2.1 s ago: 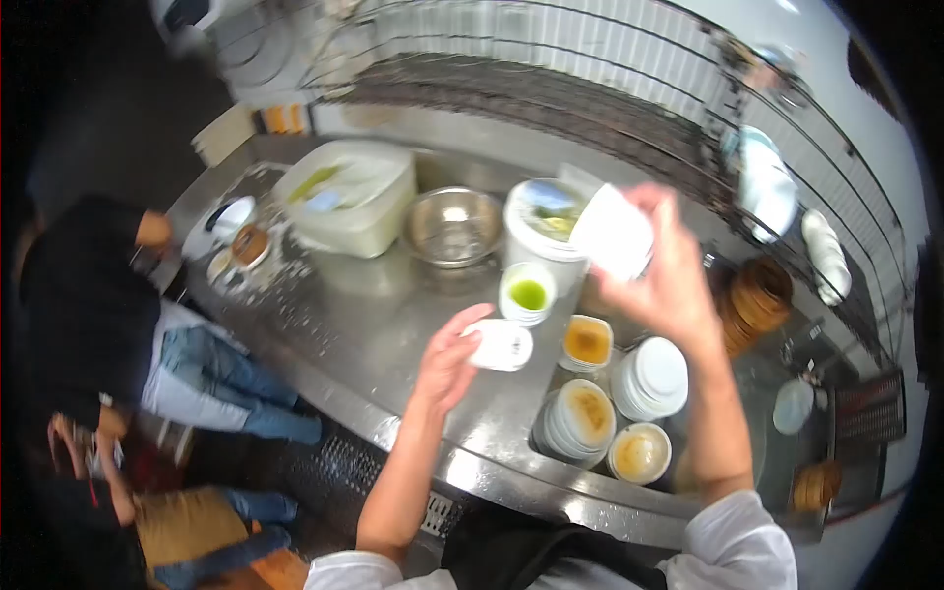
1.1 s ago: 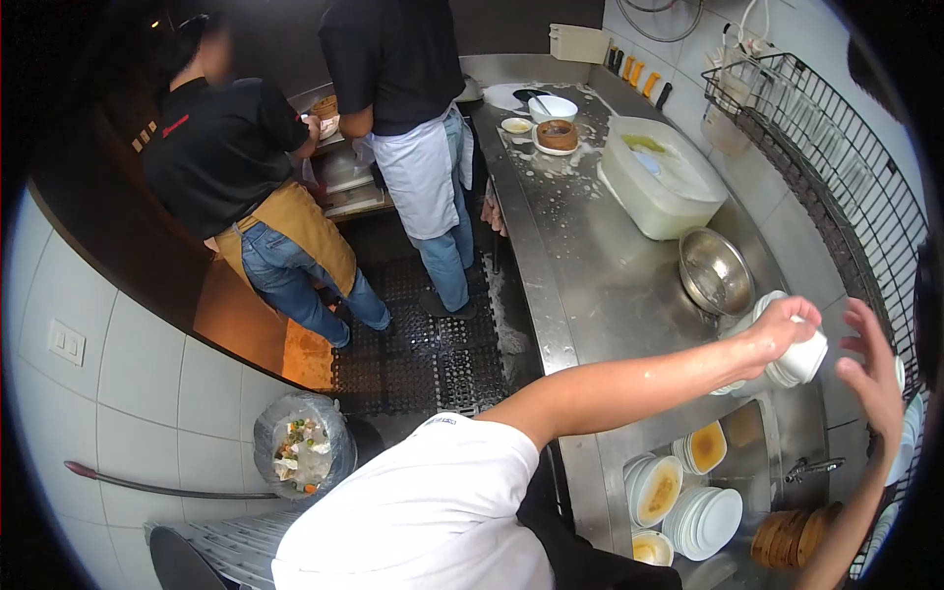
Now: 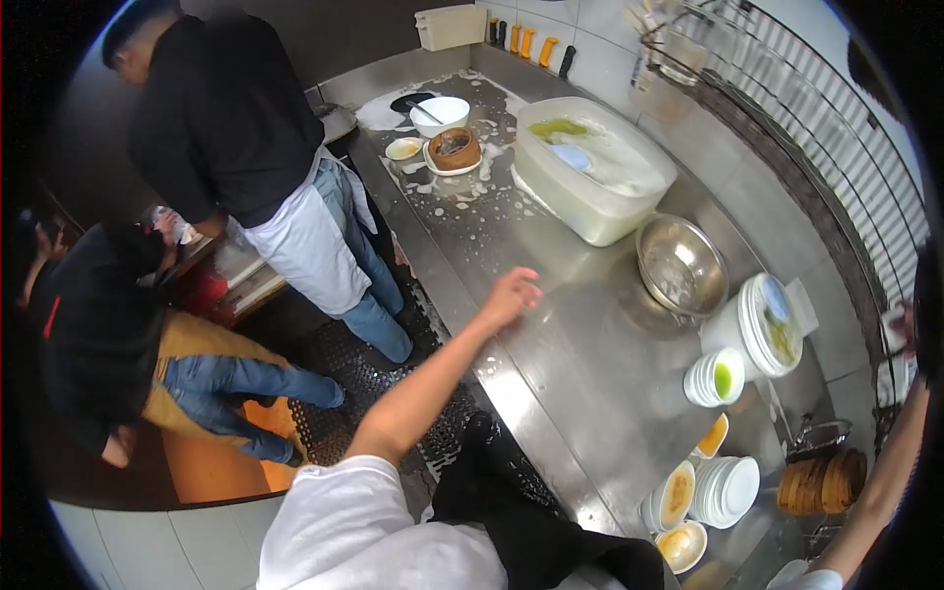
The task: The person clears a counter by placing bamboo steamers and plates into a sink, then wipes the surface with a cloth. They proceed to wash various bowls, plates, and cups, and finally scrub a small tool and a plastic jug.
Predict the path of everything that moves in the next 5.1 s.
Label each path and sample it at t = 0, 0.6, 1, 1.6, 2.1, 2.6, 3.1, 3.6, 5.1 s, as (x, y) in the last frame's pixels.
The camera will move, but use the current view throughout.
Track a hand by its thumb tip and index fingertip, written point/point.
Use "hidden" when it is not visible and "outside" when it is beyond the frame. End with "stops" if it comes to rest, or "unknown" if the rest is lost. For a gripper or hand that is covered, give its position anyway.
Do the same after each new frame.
small round sauce dish: (403, 147) (401, 143) (402, 146) (430, 167) (550, 280) (590, 331) (584, 327) (697, 367) (737, 461)
small bamboo steamer: (453, 149) (453, 149) (456, 153) (481, 184) (587, 340) (609, 394) (621, 394) stops
white square plate: (451, 162) (451, 162) (454, 166) (477, 200) (570, 351) (595, 400) (603, 393) stops
perforated round steamer liner: (453, 145) (453, 145) (456, 149) (480, 180) (590, 339) (608, 396) (624, 394) stops
left hand: (528, 291)/(535, 277) (421, 154)/(412, 148) (429, 153)/(424, 159) (448, 185)/(442, 186) (551, 315)/(547, 306) (582, 366)/(577, 358) (563, 325)/(553, 329) (676, 342)/(668, 334) (602, 417)/(605, 395)
right hand: (902, 319)/(898, 310) (776, 257)/(780, 243) (603, 374)/(605, 373) (598, 371)/(599, 369) (619, 383)/(619, 377) (626, 372)/(625, 367) (673, 366)/(681, 355) (725, 408)/(717, 398) (729, 465)/(724, 461)

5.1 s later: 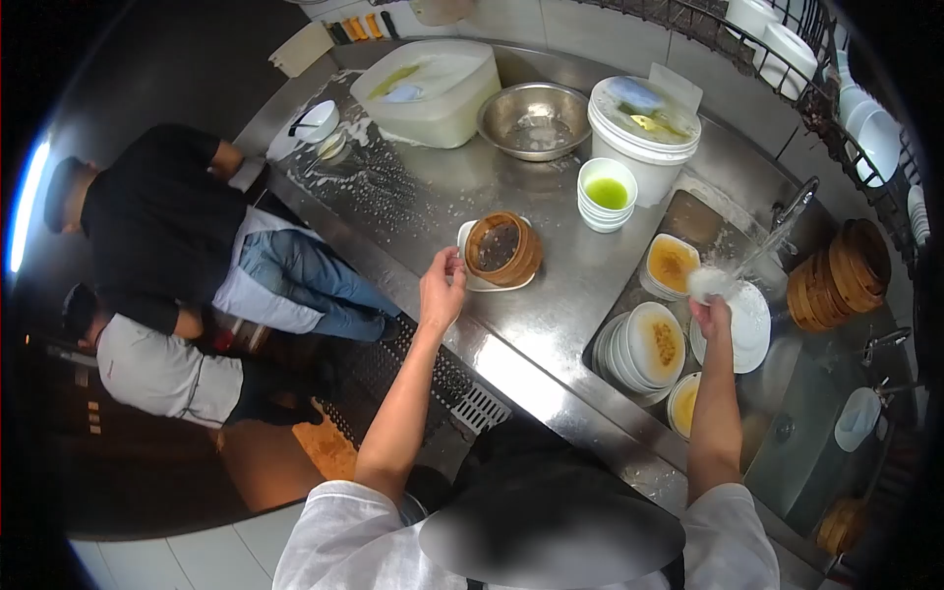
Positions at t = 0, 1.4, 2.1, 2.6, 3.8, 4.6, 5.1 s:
small bamboo steamer: (501, 249) (545, 250) (764, 460) (852, 522) hidden hidden hidden
white square plate: (491, 261) (491, 261) (491, 261) (486, 244) (682, 280) hidden hidden
perforated round steamer liner: (496, 246) hidden (644, 93) hidden hidden hidden hidden
small round dish with yellow sauce: (332, 145) (332, 145) (332, 145) (332, 145) (332, 145) (324, 139) (357, 141)
small metal tongs: hidden hidden hidden hidden hidden (319, 149) (336, 165)
left hand: (459, 268)/(454, 248) (494, 210)/(546, 214) (643, 58)/(610, 48) (446, 244)/(428, 235) (541, 358)/(540, 340) (336, 161)/(330, 149) (370, 157)/(358, 138)
right hand: (707, 291)/(701, 290) (550, 303)/(562, 267) (773, 487)/(774, 475) (849, 491)/(847, 483) (698, 296)/(692, 293) (544, 262)/(545, 268) (434, 211)/(446, 209)

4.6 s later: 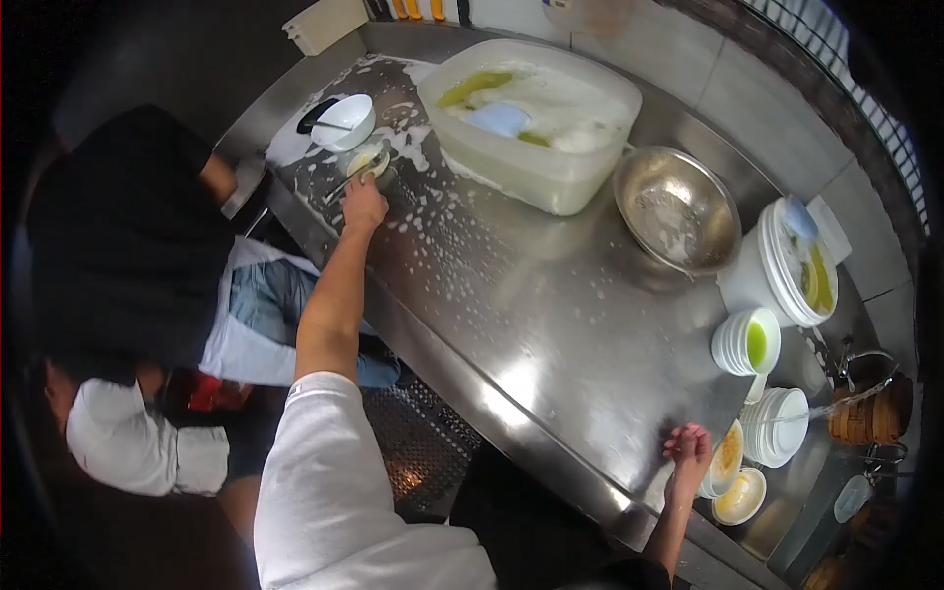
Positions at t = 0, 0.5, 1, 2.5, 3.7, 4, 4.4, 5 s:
small round dish with yellow sauce: (366, 161) (417, 172) (575, 248) (682, 470) (683, 470) (658, 481) (685, 491) (772, 425)
small metal tongs: (354, 174) (378, 201) (600, 274) (718, 445) (772, 463) (723, 454) (725, 204) hidden
large white bowl: (342, 122) (342, 122) (346, 119) (653, 357) (668, 370) stops
metal ladle: (330, 125) (330, 125) (330, 125) (660, 374) stops
left hand: (381, 197)/(371, 176) (433, 199)/(411, 163) (381, 131)/(366, 109) (680, 378)/(675, 357) (676, 491)/(690, 442) (661, 494)/(666, 448) (682, 512)/(689, 463) (739, 469)/(755, 424)
right hand: (693, 429)/(687, 429) (558, 329)/(570, 323) (561, 285)/(610, 272) (700, 475)/(708, 454) (770, 460)/(765, 466) (719, 459)/(708, 460) (820, 223)/(769, 194) (772, 433)/(766, 426)

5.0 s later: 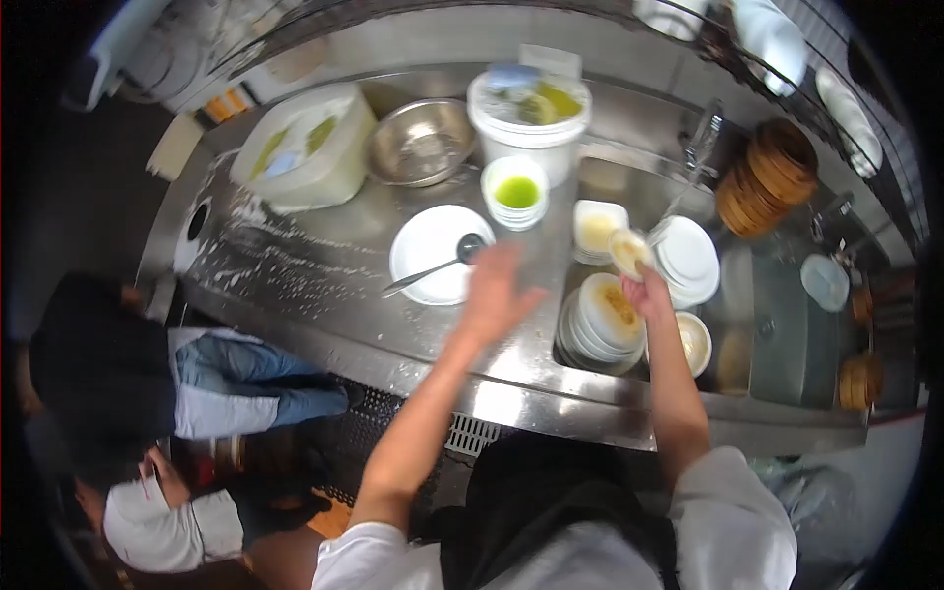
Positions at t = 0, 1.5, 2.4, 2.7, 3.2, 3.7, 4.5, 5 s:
small round dish with yellow sauce: (631, 254) (536, 94) (520, 90) (519, 103) hidden hidden hidden hidden
metal ladle: (445, 263) (421, 256) (447, 240) (459, 238) (617, 248) (633, 250) (326, 133) hidden
left hand: (540, 293)/(519, 244) (405, 297)/(402, 289) (438, 278)/(439, 274) (452, 282)/(455, 277) (536, 311)/(537, 298) (403, 349)/(402, 337) (388, 341)/(384, 331) (401, 291)/(412, 297)
right hand: (636, 260)/(630, 259) (542, 94)/(546, 92) (555, 77)/(558, 68) (545, 89)/(549, 78) (632, 226)/(632, 215) (645, 277)/(639, 274) (312, 124)/(321, 125) (490, 274)/(486, 271)

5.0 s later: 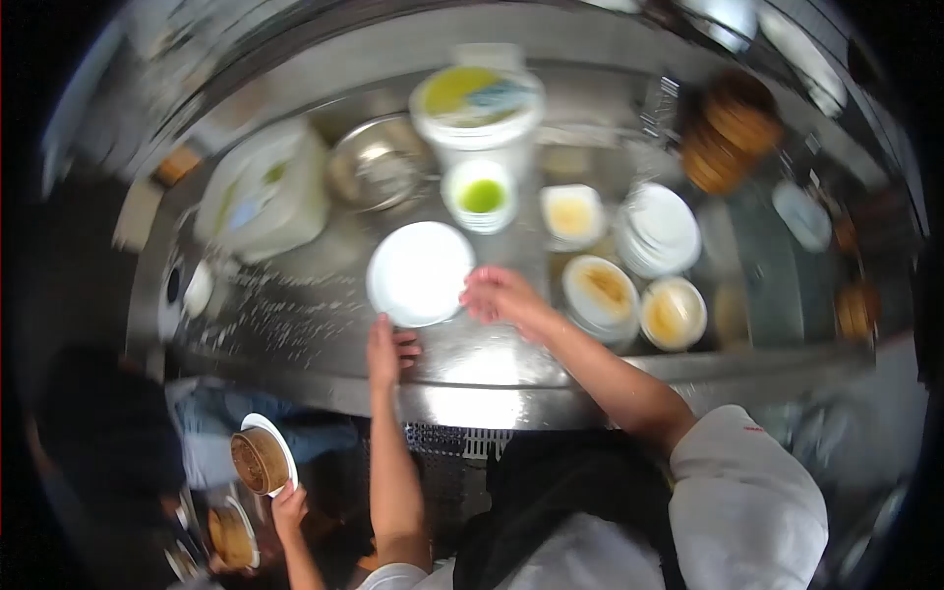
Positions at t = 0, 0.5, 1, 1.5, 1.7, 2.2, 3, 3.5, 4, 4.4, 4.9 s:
large white bowl: (420, 274) (511, 302) (633, 215) (648, 229) (660, 260) (681, 310) (691, 311) stops
knife with black and green handle: hidden hidden hidden hidden hidden hidden hidden (858, 271) (858, 271) (858, 289) (865, 297)
chrome gooseneck faucet: (662, 111) (662, 111) (662, 111) (662, 111) (662, 111) (662, 111) (665, 84) stops
left hand: (386, 319)/(398, 323) (495, 344)/(500, 345) (617, 232)/(614, 242) (630, 217)/(613, 217) (635, 251)/(624, 260) (652, 296)/(646, 300) (646, 119)/(652, 113) (716, 236)/(716, 236) (799, 303)/(798, 302) (789, 349)/(786, 342) (794, 350)/(793, 340)
right hand: (472, 287)/(467, 283) (690, 328)/(684, 326) (791, 346)/(786, 344) (789, 349)/(788, 346) (788, 350)/(788, 346) (783, 349)/(783, 345) (781, 351)/(782, 346) (815, 344)/(815, 337) (873, 284)/(872, 282) (860, 278)/(861, 275) (857, 285)/(857, 285)

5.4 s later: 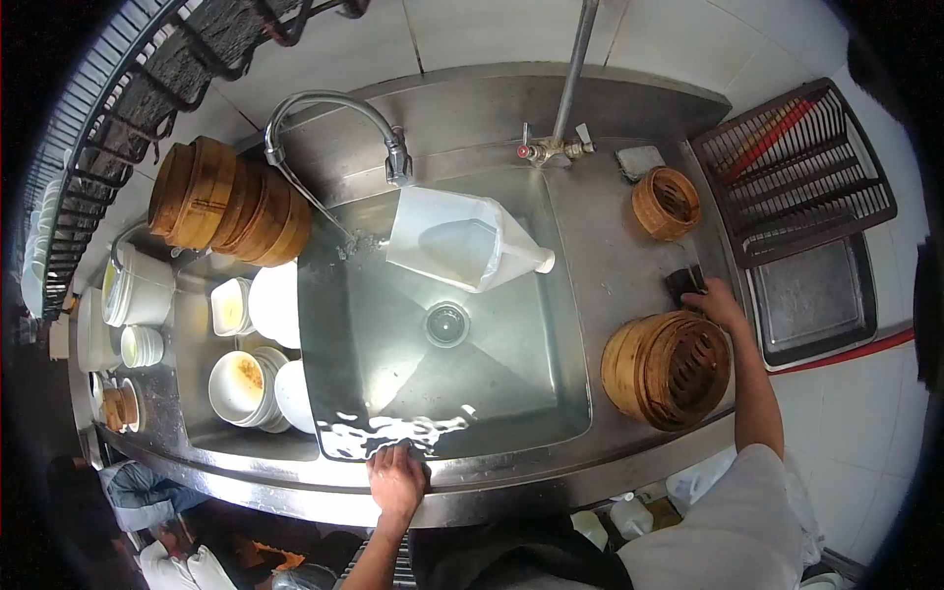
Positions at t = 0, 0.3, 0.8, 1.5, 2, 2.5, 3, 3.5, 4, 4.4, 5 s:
knife with black and green handle: (708, 299) (717, 221) (660, 167) (652, 167) (414, 443) (608, 396) (655, 324) (659, 374) stops
black and yellow abrasive block: (683, 285) (702, 196) (631, 155) (631, 162) (393, 420) (330, 435) (364, 446) (406, 456) (403, 472) (412, 462) (423, 470)
left hand: (412, 462)/(408, 448) (412, 461)/(407, 447) (409, 458)/(405, 447) (412, 458)/(411, 445) (388, 406)/(393, 397) (319, 429)/(320, 421) (343, 446)/(344, 443) (388, 448)/(389, 439) (383, 471)/(380, 449) (395, 462)/(393, 445) (403, 473)/(407, 459)
right hand: (689, 295)/(694, 291) (696, 198)/(699, 200) (635, 163)/(653, 150) (634, 168)/(641, 160) (411, 429)/(423, 416) (614, 347)/(624, 340) (656, 321)/(684, 302) (424, 470)/(425, 454) (409, 472)/(407, 464) (418, 468)/(420, 461) (415, 469)/(419, 457)

